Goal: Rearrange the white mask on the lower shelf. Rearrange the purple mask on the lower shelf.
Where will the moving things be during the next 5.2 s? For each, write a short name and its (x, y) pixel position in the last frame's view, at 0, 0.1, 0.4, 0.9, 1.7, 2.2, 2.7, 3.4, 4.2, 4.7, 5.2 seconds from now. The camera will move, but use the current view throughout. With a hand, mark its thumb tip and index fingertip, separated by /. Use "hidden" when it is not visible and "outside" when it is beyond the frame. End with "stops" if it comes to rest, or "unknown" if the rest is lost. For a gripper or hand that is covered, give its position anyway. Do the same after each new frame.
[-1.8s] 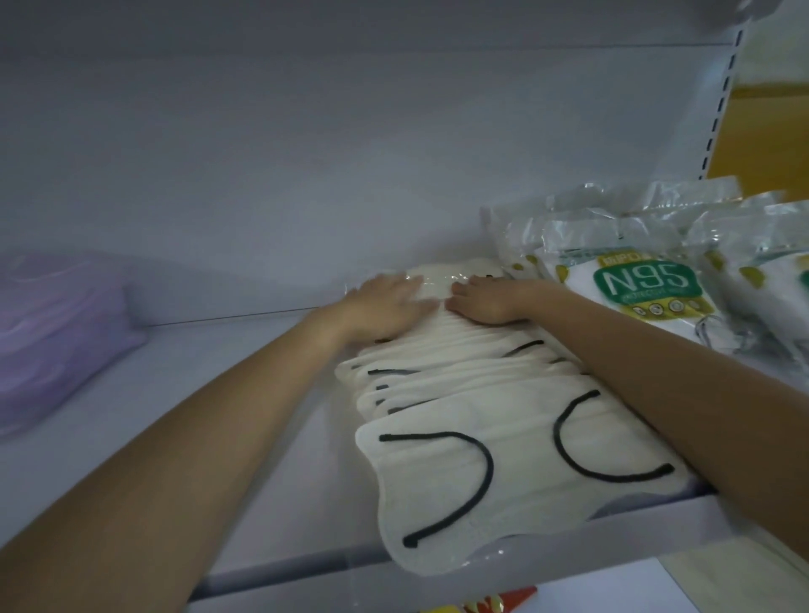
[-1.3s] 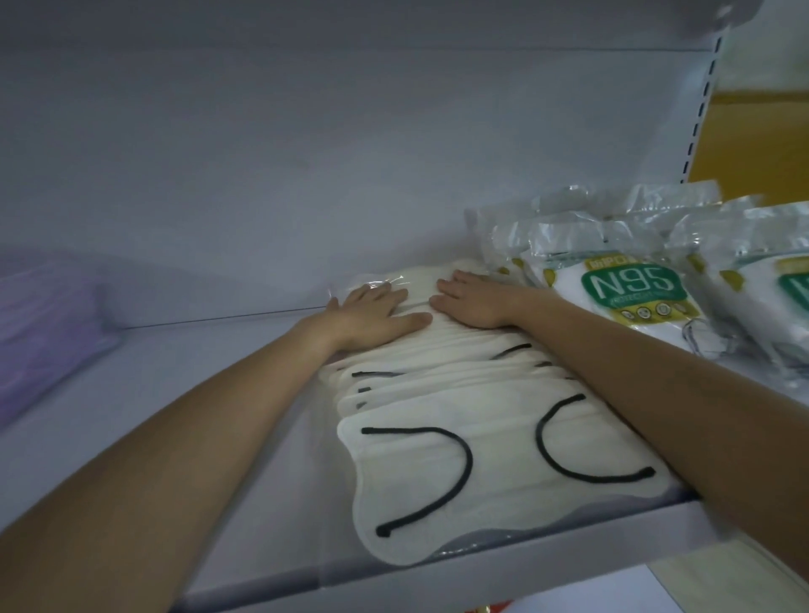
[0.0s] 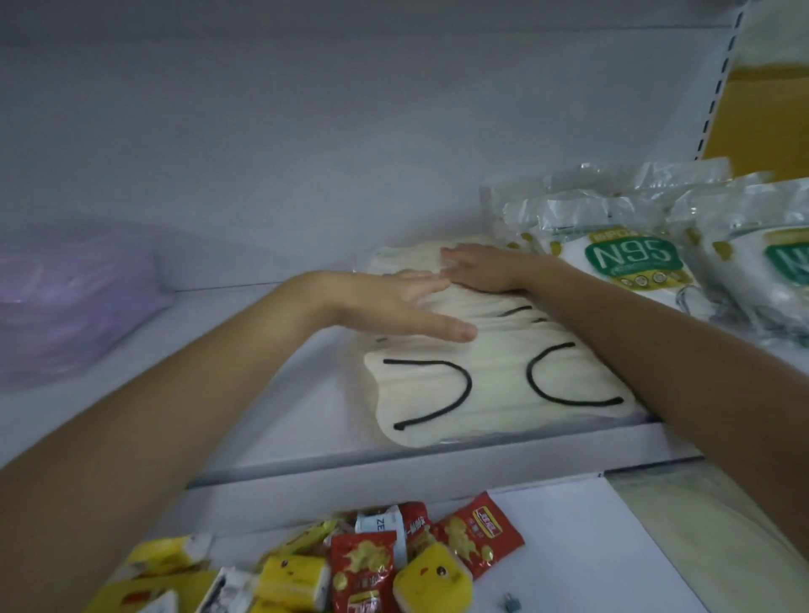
white masks with black ear loops: (487, 341) (482, 333) (476, 332) (478, 333) (469, 328) (479, 330) (473, 330) (405, 311) stops
stack of purple masks: (73, 301) (73, 301) (73, 301) (73, 301) (73, 301) (73, 301) (73, 301) (73, 301) (141, 279) (166, 265) (153, 268)
left hand: (468, 333)/(458, 288) (457, 361)/(442, 304) (458, 354)/(450, 315) (467, 341)/(453, 302) (447, 349)/(419, 312) (446, 350)/(421, 306) (446, 345)/(423, 309) (138, 259)/(116, 200) (0, 368)/outside (67, 336)/(47, 264) (68, 341)/(21, 252)
right hand: (441, 274)/(445, 262) (442, 272)/(445, 267) (447, 281)/(453, 276) (478, 315)/(473, 297) (503, 361)/(486, 319) (503, 291)/(503, 316) (472, 353)/(452, 303) (191, 270)/(197, 212) (55, 367)/(41, 271) (111, 327)/(120, 263) (80, 323)/(77, 271)

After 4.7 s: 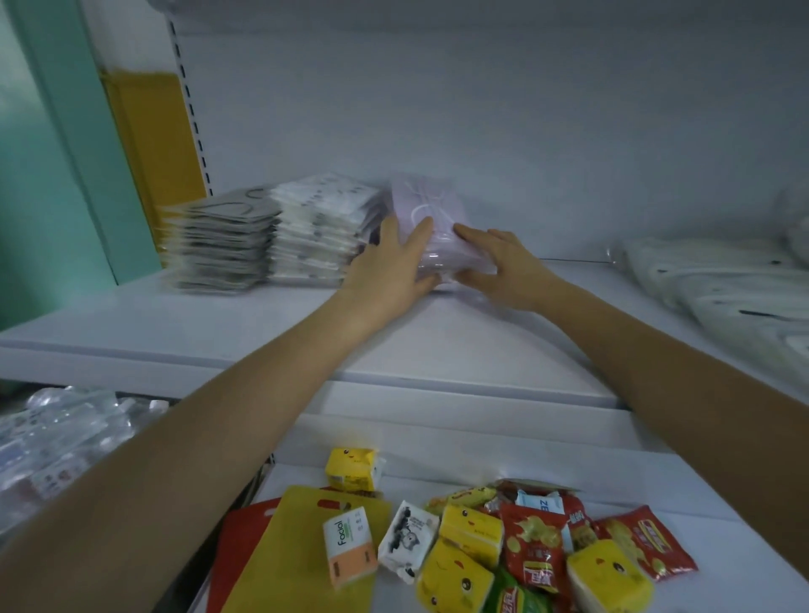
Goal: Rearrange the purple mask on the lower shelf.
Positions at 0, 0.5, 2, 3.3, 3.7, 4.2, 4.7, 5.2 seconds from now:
stack of purple masks: (430, 230) (423, 230) (502, 277) (508, 249) (524, 194) (526, 211) (527, 196) (548, 234)
left hand: (437, 276)/(427, 215) (438, 280)/(413, 203) (498, 232)/(474, 221) (512, 219)/(500, 196) (533, 198)/(493, 129) (540, 211)/(473, 136) (548, 201)/(447, 145) (556, 235)/(494, 253)
right hand: (454, 274)/(459, 222) (445, 267)/(440, 224) (518, 234)/(521, 246) (528, 237)/(535, 192) (560, 213)/(566, 154) (568, 201)/(584, 168) (548, 189)/(615, 103) (547, 229)/(532, 159)

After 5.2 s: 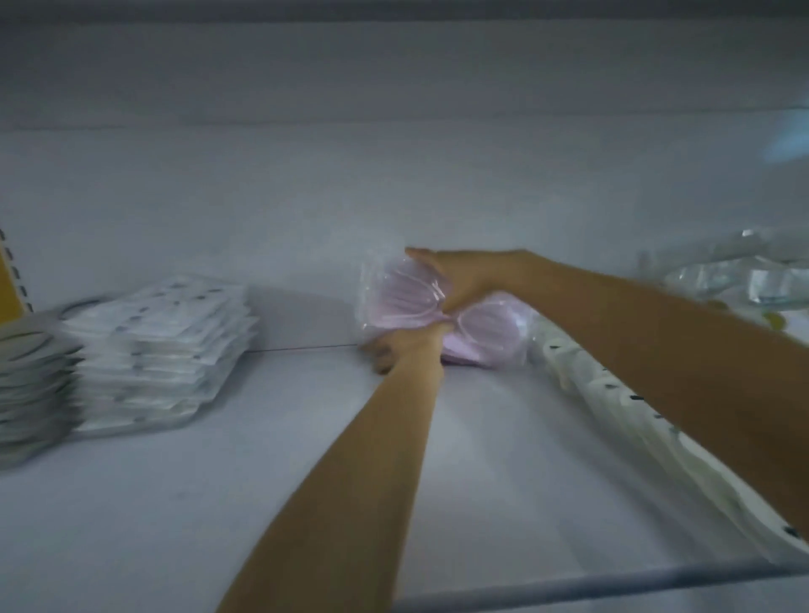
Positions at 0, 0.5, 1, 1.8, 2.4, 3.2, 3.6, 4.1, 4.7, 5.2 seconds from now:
stack of purple masks: (445, 310) (429, 335) (444, 331) (440, 329) (441, 327) (443, 328) (440, 326) stops
left hand: (446, 320)/(388, 341) (392, 344)/(414, 272) (433, 350)/(422, 265) (398, 343)/(389, 275) (400, 345)/(338, 267) (411, 351)/(416, 264) (422, 334)/(391, 278) (395, 354)/(339, 265) (399, 351)/(357, 251) (396, 349)/(345, 262)
right hand: (435, 314)/(410, 242) (446, 357)/(424, 263) (482, 345)/(451, 275) (482, 333)/(479, 274) (486, 335)/(497, 259) (485, 336)/(457, 247) (462, 339)/(463, 269) (479, 341)/(477, 271) (481, 339)/(482, 282) (478, 338)/(479, 285)

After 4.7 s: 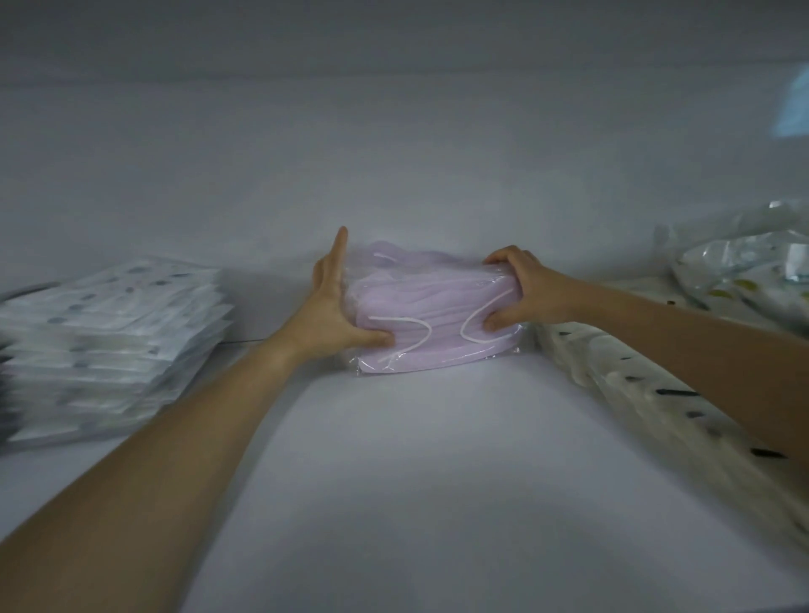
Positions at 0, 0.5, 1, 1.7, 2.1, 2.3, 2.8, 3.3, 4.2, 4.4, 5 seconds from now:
stack of purple masks: (436, 313) (432, 317) (433, 295) (439, 313) (441, 324) (441, 321) (443, 319) (441, 332) (440, 334) (440, 336) (441, 343)
left hand: (391, 340)/(342, 229) (387, 338)/(330, 241) (389, 315)/(333, 252) (385, 334)/(371, 291) (399, 360)/(374, 291) (393, 350)/(368, 286) (394, 350)/(368, 287) (391, 308)/(346, 278) (388, 336)/(391, 297) (388, 340)/(393, 307) (390, 344)/(378, 301)
right hand: (483, 325)/(483, 263) (479, 324)/(480, 266) (478, 290)/(481, 231) (498, 303)/(494, 244) (498, 317)/(494, 255) (491, 311)/(502, 249) (489, 303)/(496, 248) (405, 304)/(413, 262) (404, 302)/(417, 258) (401, 308)/(414, 272) (406, 326)/(412, 276)

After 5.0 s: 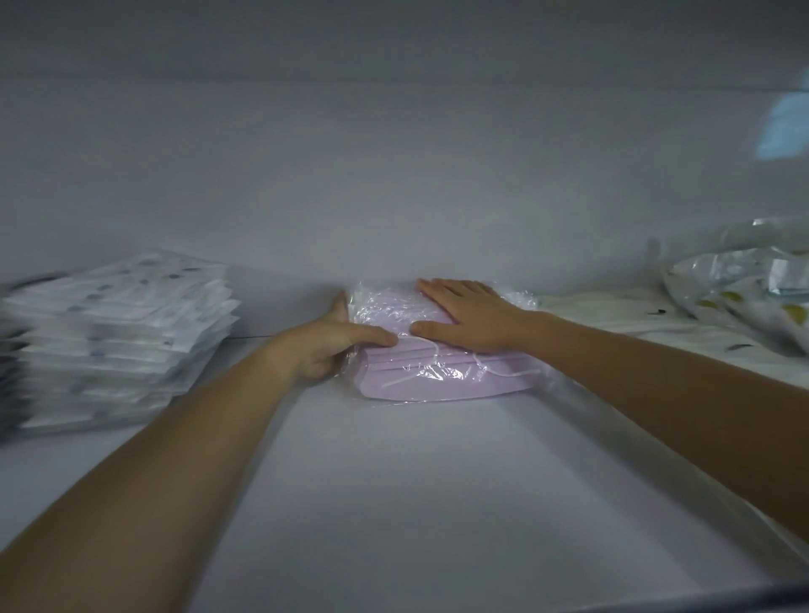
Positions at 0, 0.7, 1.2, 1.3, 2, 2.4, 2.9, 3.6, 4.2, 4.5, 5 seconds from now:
stack of purple masks: (445, 344) (450, 350) (452, 365) (458, 372) (466, 388) (469, 397) (466, 404) (472, 406) (458, 399) (462, 408) (473, 422)
left hand: (397, 343)/(384, 301) (399, 348)/(348, 287) (389, 305)/(379, 316) (395, 307)/(362, 307) (358, 294)/(351, 312) (376, 319)/(364, 308) (375, 313)/(351, 290) (454, 401)/(426, 363) (455, 433)/(445, 377) (463, 458)/(443, 387) (425, 341)/(414, 309)
right hand: (412, 326)/(417, 278) (462, 316)/(459, 264) (414, 340)/(420, 305) (416, 316)/(422, 282) (418, 330)/(431, 310) (418, 326)/(436, 299) (434, 337)/(448, 313) (481, 358)/(471, 342) (480, 435)/(490, 373) (495, 457)/(491, 393) (482, 346)/(482, 309)

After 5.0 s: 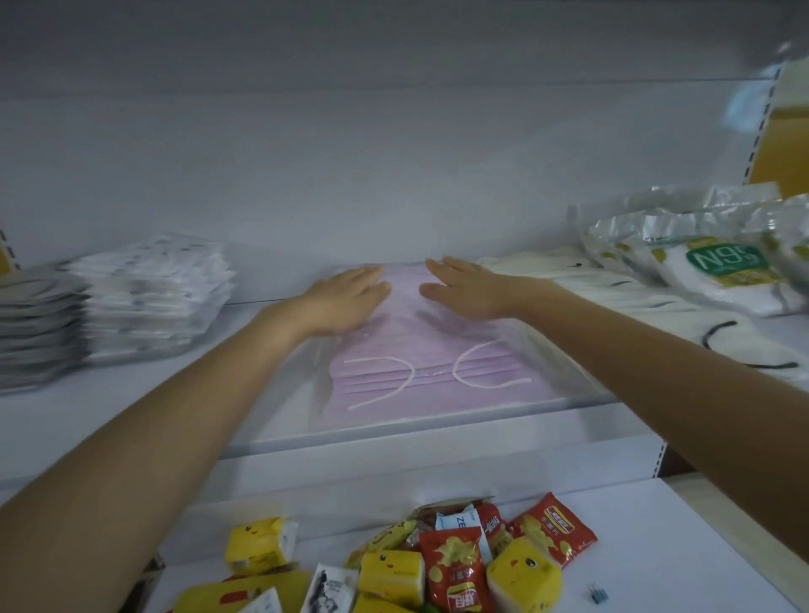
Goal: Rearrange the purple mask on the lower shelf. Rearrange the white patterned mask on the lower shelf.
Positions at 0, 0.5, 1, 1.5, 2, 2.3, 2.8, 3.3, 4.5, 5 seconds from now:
stack of white patterned masks: (152, 298) (152, 298) (152, 298) (152, 298) (152, 298) (152, 298) (152, 298) (152, 298) (213, 279) (200, 282)
left hand: (379, 287)/(373, 267) (385, 308)/(379, 298) (371, 276)/(368, 261) (487, 267)/(484, 263) (493, 278)/(481, 272) (494, 256)/(484, 244) (315, 212)/(317, 172) (107, 373)/(102, 258) (146, 303)/(167, 243) (166, 318)/(147, 234)
right hand: (421, 288)/(425, 265) (422, 308)/(428, 298) (459, 240)/(455, 230) (513, 258)/(511, 248) (532, 289)/(524, 274) (529, 274)/(524, 259) (352, 274)/(349, 242) (155, 369)/(140, 255) (202, 305)/(267, 281) (153, 244)/(184, 287)

